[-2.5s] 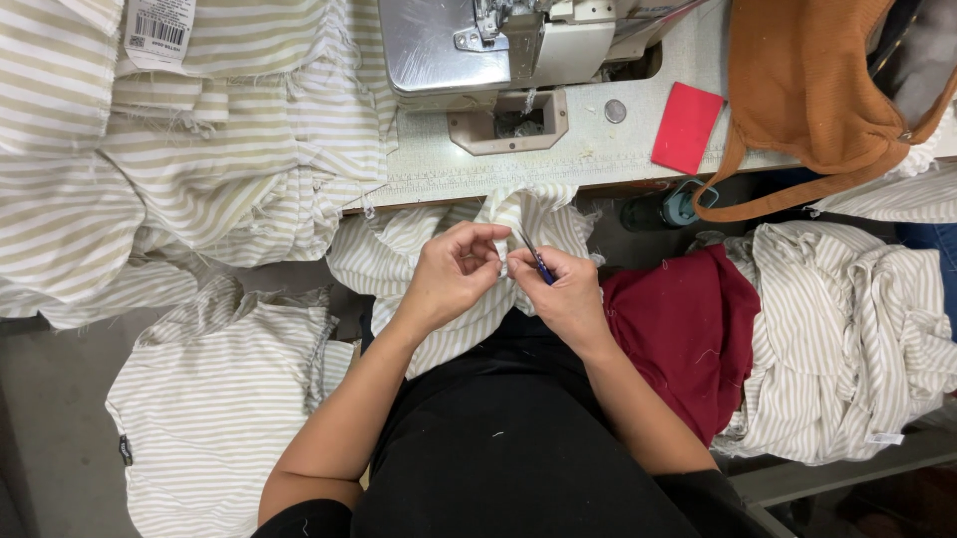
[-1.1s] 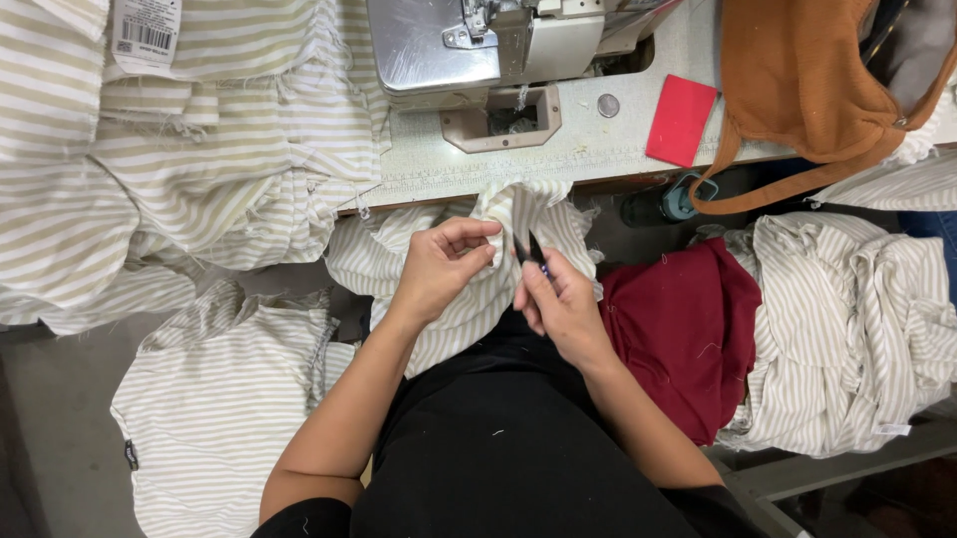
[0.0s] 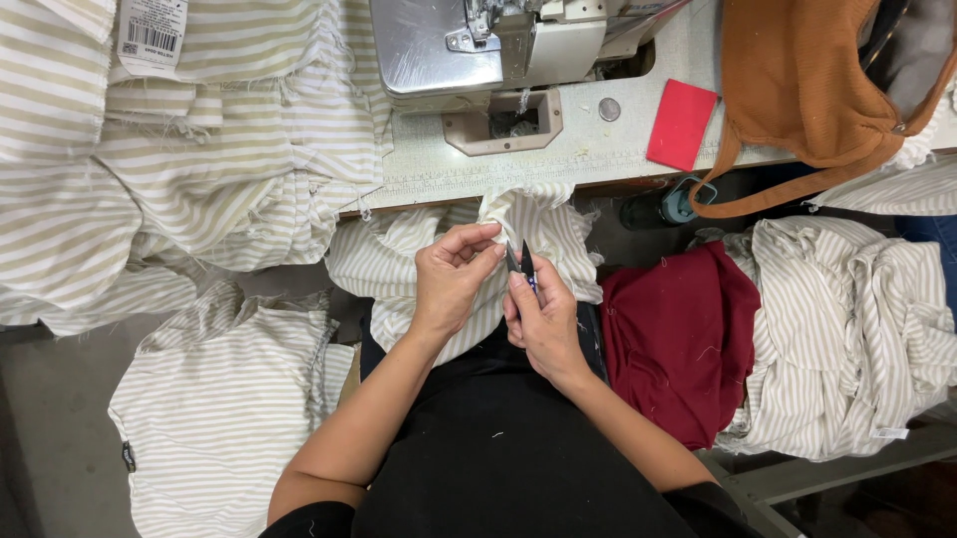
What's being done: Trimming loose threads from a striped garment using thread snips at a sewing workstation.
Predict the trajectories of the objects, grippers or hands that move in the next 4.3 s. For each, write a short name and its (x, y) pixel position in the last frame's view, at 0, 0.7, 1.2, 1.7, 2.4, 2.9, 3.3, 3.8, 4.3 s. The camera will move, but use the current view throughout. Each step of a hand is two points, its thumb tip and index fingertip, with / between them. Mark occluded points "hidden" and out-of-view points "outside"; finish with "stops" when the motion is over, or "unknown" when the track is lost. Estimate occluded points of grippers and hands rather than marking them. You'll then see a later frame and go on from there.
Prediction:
blue-handled thread snips: (526, 272) (528, 271) (541, 249) (537, 251) (552, 238) (516, 261) (505, 252) (511, 247) (526, 244)
left hand: (505, 247)/(496, 224) (501, 246)/(493, 219) (503, 259)/(505, 222) (502, 259)/(503, 219) (500, 258)/(504, 223) (489, 230)/(476, 200) (482, 225)/(466, 194) stops
right hand: (515, 274)/(509, 254) (515, 271)/(508, 255) (504, 247)/(511, 246) (507, 249)/(511, 247) (535, 242)/(524, 238) (503, 261)/(494, 241) (494, 252)/(485, 232) (498, 247)/(489, 228) (509, 240)/(501, 227)

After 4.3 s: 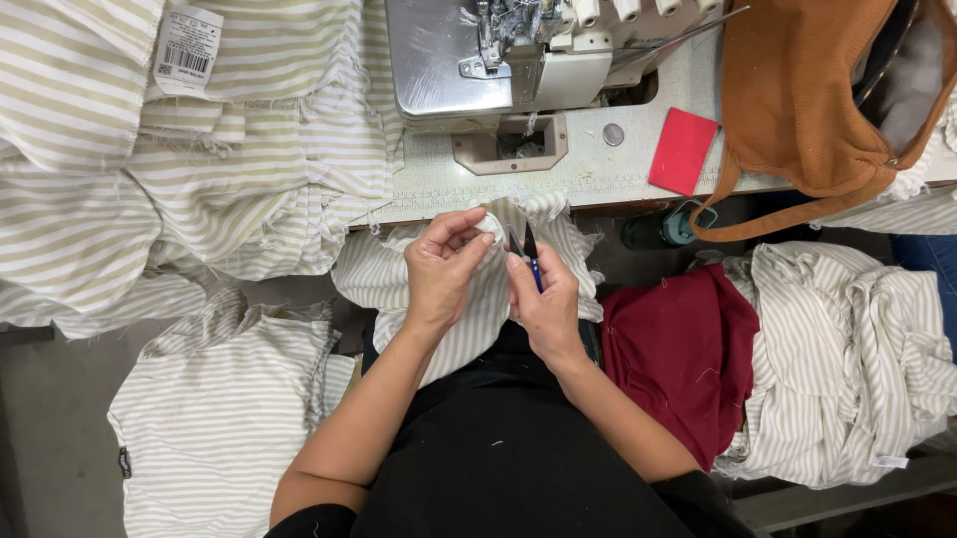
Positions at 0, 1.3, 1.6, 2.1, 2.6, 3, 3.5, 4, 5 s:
blue-handled thread snips: (531, 262) (526, 272) (526, 273) (518, 260) (543, 261) (544, 252) (532, 264) (549, 250) (537, 258)
left hand: (492, 236)/(478, 207) (501, 251)/(492, 216) (501, 251)/(494, 216) (499, 253)/(491, 220) (506, 264)/(507, 228) stops
right hand: (514, 257)/(506, 244) (504, 271)/(504, 267) (507, 269)/(507, 269) (512, 264)/(505, 269) (512, 262)/(514, 259) (517, 255)/(522, 263) (514, 265)/(528, 270) (521, 258)/(521, 260) (518, 262)/(532, 269)

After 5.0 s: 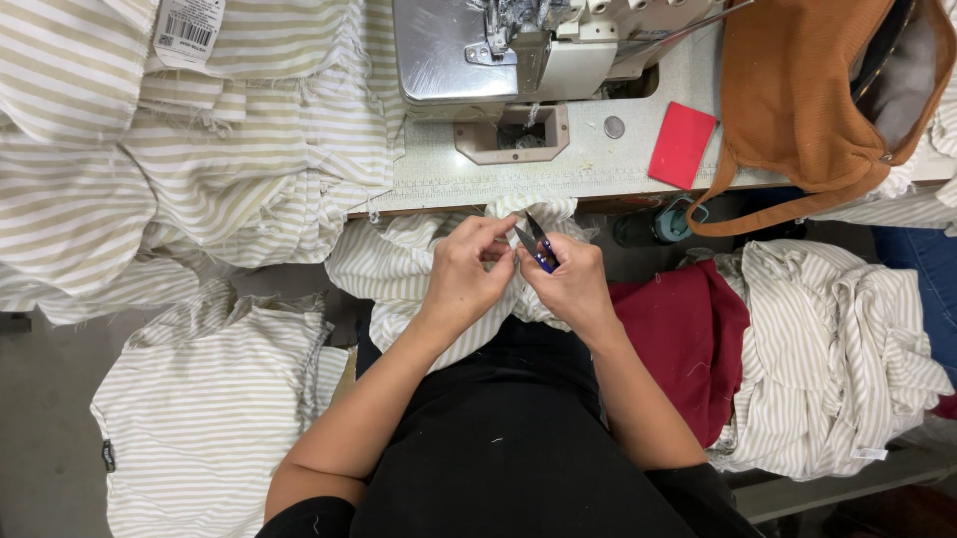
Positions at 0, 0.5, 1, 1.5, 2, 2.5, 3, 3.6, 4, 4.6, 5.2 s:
blue-handled thread snips: (541, 248) (545, 240) (553, 232) (569, 237) (533, 264) (531, 263) (530, 261) (524, 260) (526, 258) (532, 259) (534, 259)
left hand: (509, 253)/(513, 217) (511, 255)/(518, 221) (518, 253)/(520, 217) (506, 235)/(494, 199) (511, 235)/(497, 200) (507, 235)/(495, 202) stops
right hand: (522, 252)/(536, 259) (523, 251)/(527, 254) (524, 243)/(526, 242) (550, 231)/(543, 218) (517, 260)/(504, 253) (514, 260)/(502, 248) (514, 258)/(501, 246) (509, 255)/(494, 241) (510, 252)/(497, 241) (520, 261)/(517, 228) (521, 263)/(519, 233)

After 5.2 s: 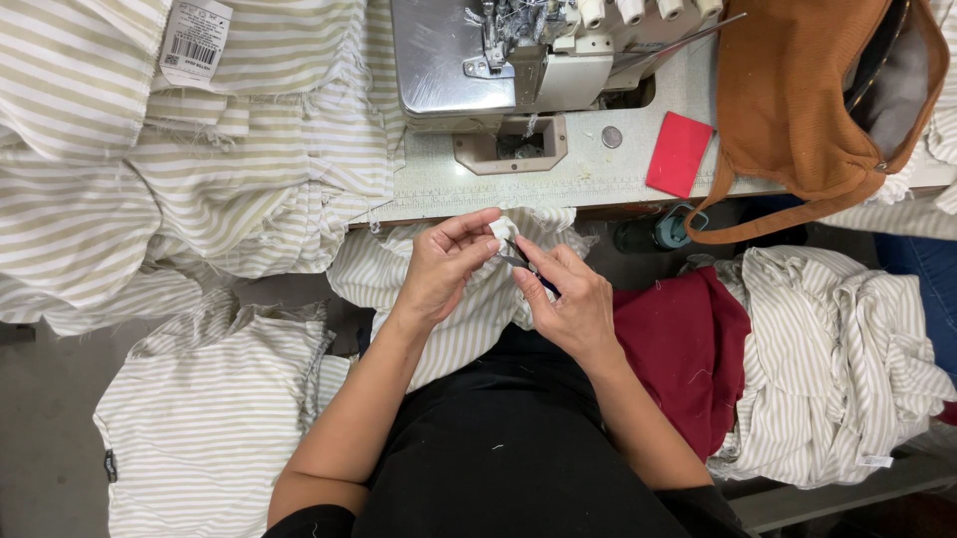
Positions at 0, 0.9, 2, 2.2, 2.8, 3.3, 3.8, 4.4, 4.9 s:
blue-handled thread snips: (531, 269) (531, 272) (554, 238) (622, 224) (617, 228) (591, 200) (520, 313) (467, 309) (517, 265)
beige and white striped garment: (476, 293) (475, 296) (477, 295) (479, 299) (484, 295) (482, 295) (465, 298) (440, 305) (446, 315)
left hand: (499, 247)/(493, 211) (503, 249)/(497, 213) (505, 268)/(506, 233) (492, 267)/(501, 227) (469, 248)/(480, 217) (467, 237)/(470, 234) (432, 218)/(436, 207) (434, 247)/(430, 230) (464, 285)/(464, 246)
right hand: (517, 273)/(516, 243) (514, 277)/(512, 249) (531, 235)/(530, 251) (610, 205)/(584, 218) (564, 224)/(580, 217) (552, 200)/(554, 206) (487, 304)/(483, 300) (435, 311)/(430, 304) (472, 280)/(464, 273)

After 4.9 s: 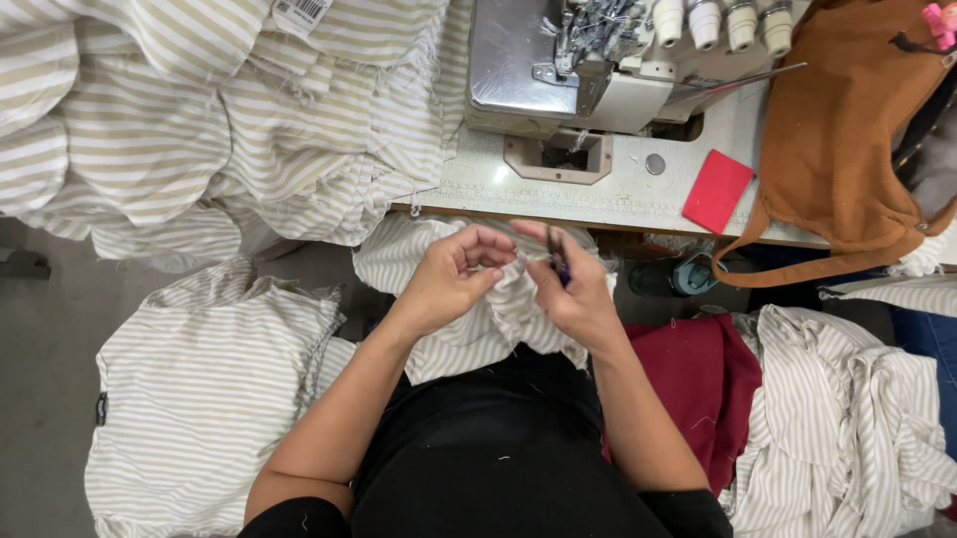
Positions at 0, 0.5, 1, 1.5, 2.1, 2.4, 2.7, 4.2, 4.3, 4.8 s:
blue-handled thread snips: (559, 262) (555, 243) (523, 270) (522, 268) (522, 264) (521, 264) (523, 264) (523, 259) (518, 254) (553, 250)
left hand: (504, 274)/(511, 235) (490, 253)/(499, 244) (492, 234)/(499, 237) (494, 233)/(498, 238) (491, 228)/(497, 237) (491, 226)/(497, 236) (492, 226)/(498, 236) (498, 223)/(503, 238) (499, 224)/(504, 239) (495, 236)/(496, 229)
right hand: (513, 269)/(506, 261) (522, 242)/(519, 245) (503, 269)/(496, 255) (502, 273)/(495, 255) (501, 264)/(493, 250) (501, 264)/(492, 252) (504, 265)/(495, 251) (505, 258)/(507, 238) (505, 257)/(506, 236) (529, 240)/(532, 240)

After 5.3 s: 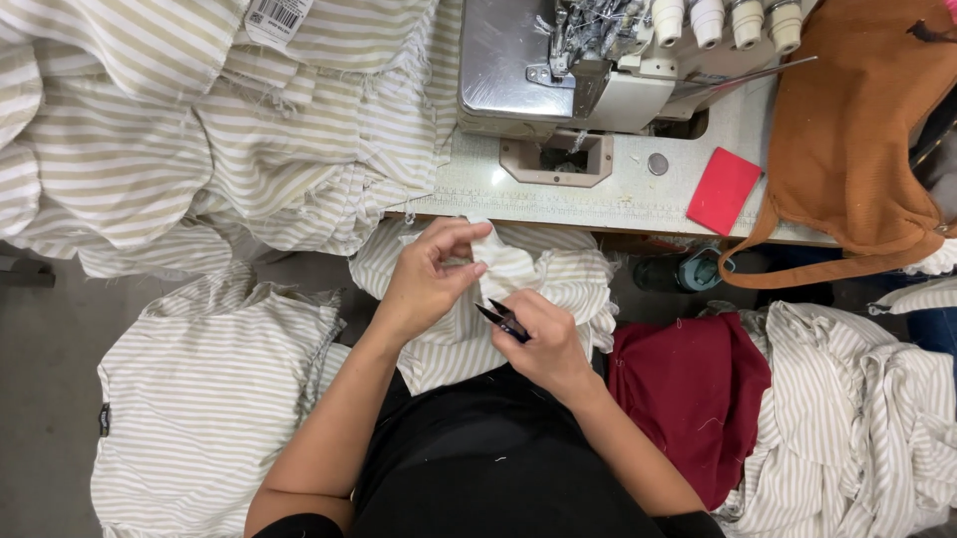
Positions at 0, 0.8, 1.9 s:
blue-handled thread snips: (507, 321) (566, 250) (530, 278)
left hand: (481, 269)/(487, 228) (513, 277)/(513, 263) (496, 245)/(506, 243)
right hand: (486, 321)/(498, 319) (528, 232)/(536, 239) (512, 276)/(503, 265)

